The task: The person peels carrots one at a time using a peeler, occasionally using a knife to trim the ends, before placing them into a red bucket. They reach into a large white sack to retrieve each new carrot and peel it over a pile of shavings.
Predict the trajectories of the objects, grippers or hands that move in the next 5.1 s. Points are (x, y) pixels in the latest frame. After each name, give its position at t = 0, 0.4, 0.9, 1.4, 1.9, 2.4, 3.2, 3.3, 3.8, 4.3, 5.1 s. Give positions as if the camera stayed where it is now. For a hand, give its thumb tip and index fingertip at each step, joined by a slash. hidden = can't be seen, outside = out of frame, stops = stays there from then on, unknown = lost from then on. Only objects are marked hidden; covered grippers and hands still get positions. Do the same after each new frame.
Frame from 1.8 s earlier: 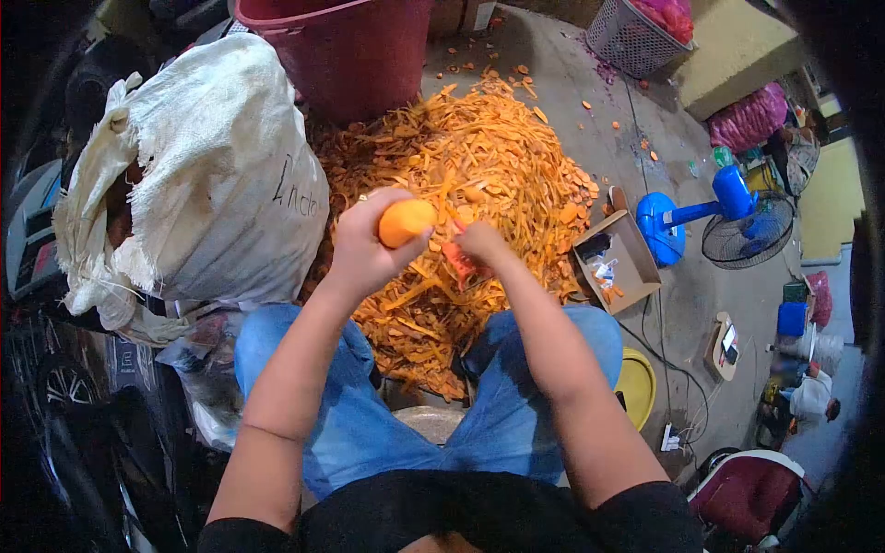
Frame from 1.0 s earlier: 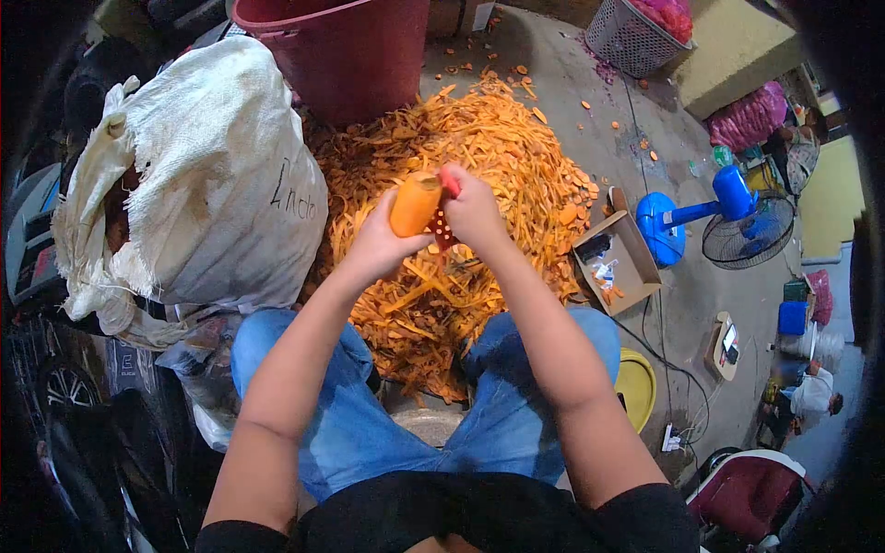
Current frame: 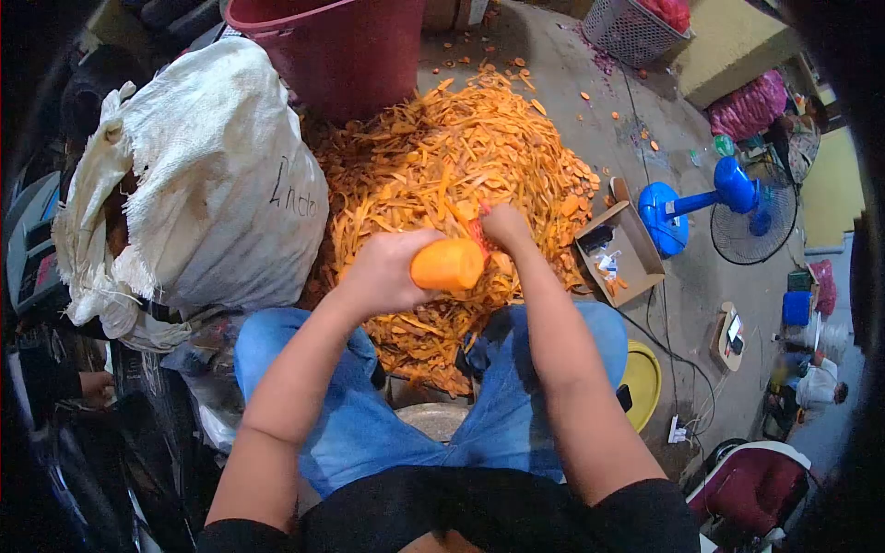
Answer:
carrot: (447, 265) (377, 197) outside hidden hidden hidden hidden hidden hidden hidden hidden
carrot: hidden hidden hidden hidden hidden hidden hidden hidden (319, 198) (442, 249) (432, 241)
red-handled knife: (484, 212) (462, 163) (485, 151) (455, 165) (457, 164) (461, 166) (452, 169) (451, 169) (528, 125) (506, 143) (516, 144)
orange-red plastic peeler: (480, 236) (475, 220) (493, 211) (472, 220) (473, 219) (476, 219) (472, 222) (471, 222) (485, 184) (450, 201) (456, 193)
left hand: (441, 281)/(447, 247) (336, 205)/(354, 183) (144, 200)/(153, 182) (175, 210)/(176, 201) (157, 214)/(157, 208) (142, 214)/(141, 211) (117, 203)/(118, 207) (113, 201)/(115, 205) (286, 146)/(349, 153) (418, 192)/(454, 196) (425, 201)/(453, 211)
right hand: (484, 219)/(491, 223) (479, 186)/(484, 186) (505, 182)/(501, 175) (476, 186)/(480, 181) (485, 192)/(482, 181) (476, 184)/(484, 178) (468, 189)/(478, 183) (476, 191)/(477, 182) (498, 129)/(489, 147) (478, 146)/(469, 170) (490, 146)/(484, 161)

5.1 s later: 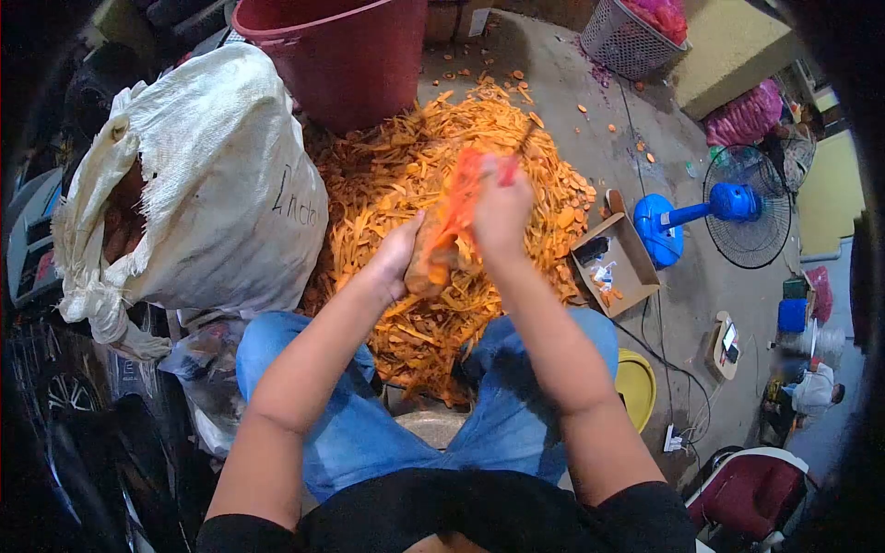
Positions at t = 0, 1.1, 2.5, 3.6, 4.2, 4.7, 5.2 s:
carrot: (431, 252) (431, 250) (415, 239) (466, 289) (439, 259) (434, 255) (453, 283)
red-handled knife: (514, 158) (543, 151) (450, 213) (570, 176) (488, 169) (527, 155) (553, 164)
orange-red plastic peeler: (456, 205) (489, 177) (462, 253) (531, 188) (446, 218) (470, 197) (514, 189)
left hand: (425, 212)/(453, 223) (423, 215)/(450, 232) (407, 205)/(434, 219) (467, 253)/(485, 281) (429, 215)/(455, 224) (433, 224)/(457, 244) (450, 250)/(467, 270)
right hand: (489, 159)/(484, 174) (524, 147)/(510, 157) (467, 226)/(473, 222) (554, 169)/(546, 182) (473, 171)/(468, 185) (501, 158)/(494, 178) (534, 158)/(530, 173)

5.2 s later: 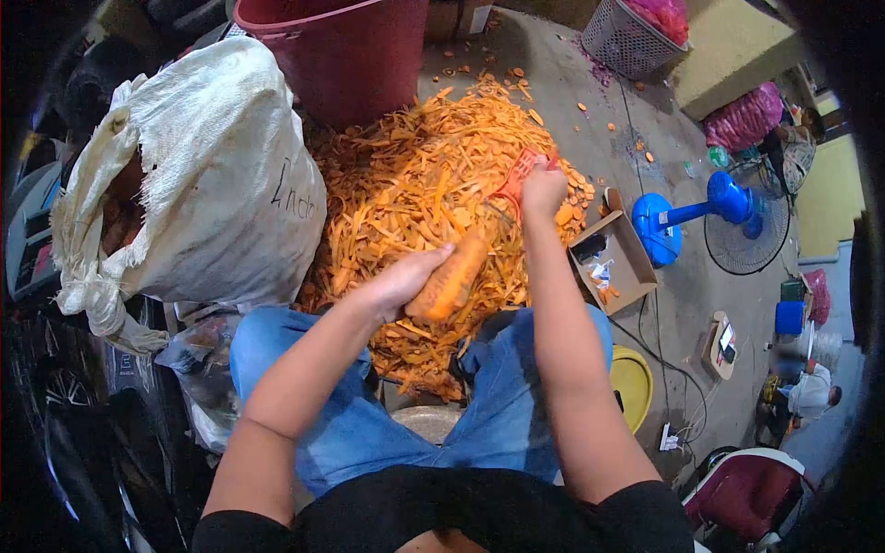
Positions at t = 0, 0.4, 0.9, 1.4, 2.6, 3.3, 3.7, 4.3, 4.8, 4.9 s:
carrot: (451, 276) (431, 257) (431, 248) (446, 283) (450, 279) (444, 271) (434, 263) (423, 260) (426, 250) (428, 258)
red-handled knife: (552, 160) (476, 168) (532, 144) (542, 154) (565, 161) (579, 154) (481, 169) (462, 177) (510, 158) (472, 173)
orange-red plastic peeler: (513, 184) (431, 220) (470, 185) (503, 170) (525, 170) (531, 169) (440, 205) (422, 218) (450, 202) (430, 220)
left hand: (449, 243)/(465, 264) (419, 208)/(445, 218) (426, 216)/(454, 228) (453, 244)/(471, 267) (441, 236)/(467, 257) (445, 237)/(470, 263) (429, 220)/(455, 233) (413, 205)/(442, 210) (427, 214)/(450, 225) (417, 205)/(444, 212)
right hand: (533, 154)/(529, 168) (454, 171)/(454, 186) (501, 145)/(493, 163) (534, 143)/(528, 157) (557, 149)/(547, 161) (554, 150)/(548, 168) (476, 161)/(476, 176) (445, 174)/(444, 190) (482, 157)/(474, 172) (459, 171)/(459, 186)

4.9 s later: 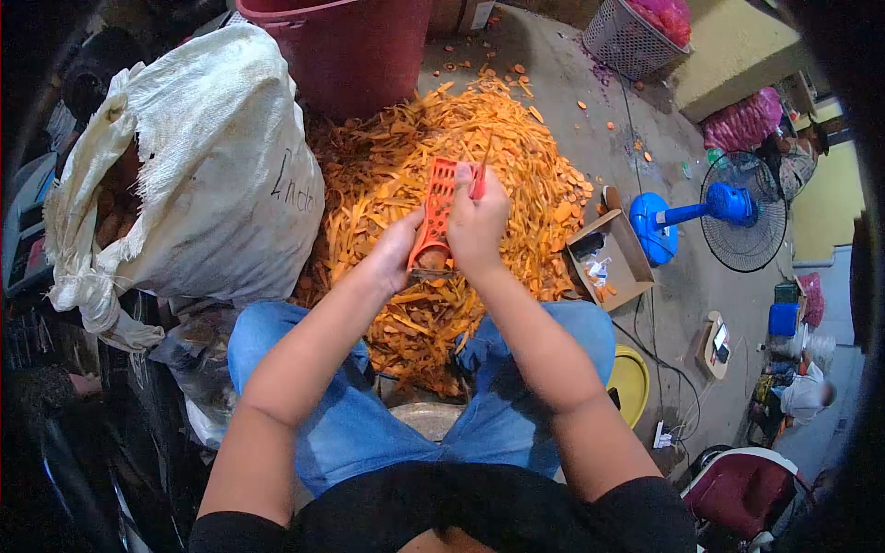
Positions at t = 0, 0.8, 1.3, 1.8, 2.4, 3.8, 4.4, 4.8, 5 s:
carrot: (433, 253) (454, 272) (447, 262) (443, 256) (427, 200) (430, 210) (409, 196) (415, 201) (422, 218)
red-handled knife: (481, 169) (560, 159) (532, 161) (528, 159) (478, 190) (479, 185) (440, 202) (450, 200) (511, 176)
orange-red plastic peeler: (437, 214) (521, 168) (490, 177) (483, 175) (480, 244) (483, 235) (458, 246) (469, 250) (504, 223)
left hand: (423, 199)/(450, 207) (457, 233)/(474, 254) (439, 218)/(464, 236) (440, 220)/(461, 238) (435, 228)/(417, 190) (421, 235)/(410, 206) (414, 222)/(401, 191) (413, 226)/(401, 193) (419, 244)/(406, 204)
right hand: (468, 166)/(467, 181) (552, 145)/(541, 155) (526, 147)/(518, 158) (513, 147)/(506, 158) (490, 212)/(493, 212) (488, 201)/(500, 202) (460, 218)/(472, 214) (472, 207)/(482, 208) (514, 198)/(523, 202)

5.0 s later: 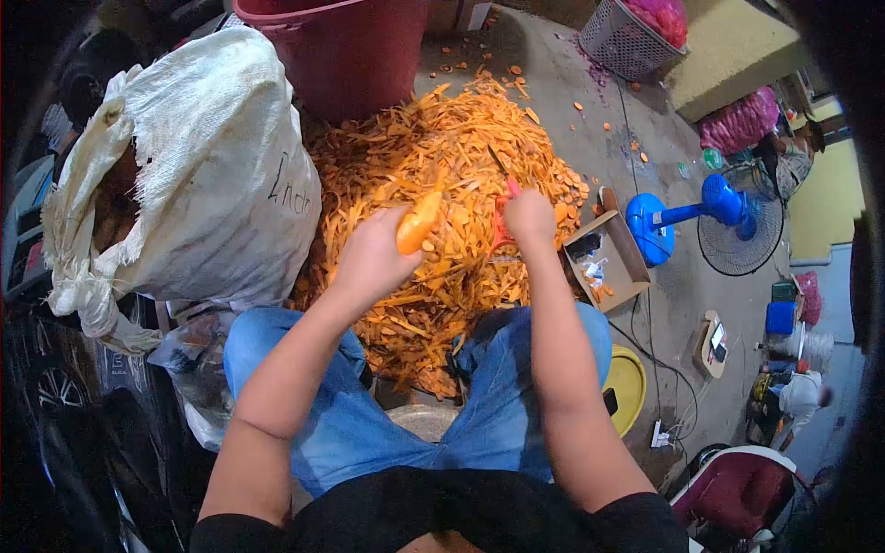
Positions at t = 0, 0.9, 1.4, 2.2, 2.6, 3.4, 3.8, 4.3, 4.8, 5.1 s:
carrot: (419, 221) (419, 218) (398, 205) (409, 227) (397, 209) (409, 230) (400, 207) (413, 201) (441, 225) (440, 220)
red-handled knife: (507, 178) (479, 173) (435, 203) (494, 174) (428, 213) (492, 178) (465, 180) (463, 188) (442, 180) (429, 175)
orange-red plastic peeler: (501, 225) (474, 224) (458, 249) (493, 224) (453, 257) (491, 228) (470, 234) (465, 237) (468, 260) (446, 278)
left hand: (416, 248)/(403, 208) (433, 215)/(436, 200) (388, 179)/(411, 190) (402, 199)/(427, 212) (388, 186)/(409, 194) (399, 207)/(423, 218) (394, 186)/(412, 195) (422, 205)/(406, 193) (442, 246)/(442, 214) (442, 233)/(436, 195)
right hand: (510, 200)/(519, 204) (488, 194)/(490, 193) (462, 218)/(466, 212) (501, 192)/(513, 198) (456, 225)/(462, 222) (504, 203)/(510, 204) (482, 205)/(485, 202) (461, 201)/(469, 206) (461, 222)/(462, 223) (413, 227)/(405, 222)

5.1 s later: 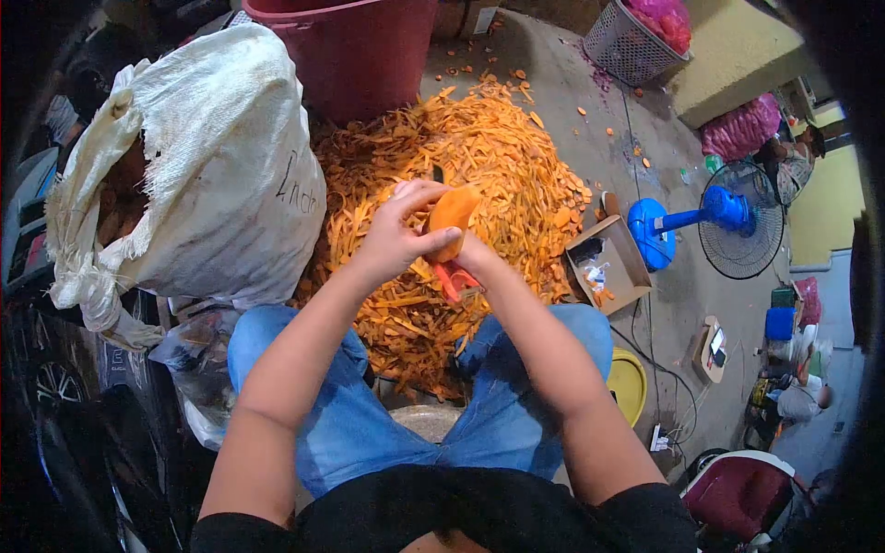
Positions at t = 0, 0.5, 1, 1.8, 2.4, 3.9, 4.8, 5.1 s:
carrot: (451, 221) (439, 195) (431, 206) (425, 191) (430, 200) hidden hidden hidden
red-handled knife: (438, 177) (512, 177) (497, 166) (451, 199) (458, 201) (465, 195) (457, 197) (456, 194)
orange-red plastic peeler: (454, 279) (481, 236) (473, 227) (449, 248) (454, 250) (472, 246) stops
left hand: (452, 234)/(447, 196) (429, 212)/(424, 179) (430, 240)/(429, 196) (428, 217)/(420, 179) (439, 229)/(438, 192) (149, 220)/(148, 205) (134, 194)/(143, 193) (140, 235)/(135, 210)
right hand: (422, 228)/(414, 223) (486, 184)/(474, 191) (472, 183)/(469, 194) (461, 221)/(464, 219) (461, 218)/(464, 216) (470, 211)/(476, 212) stops

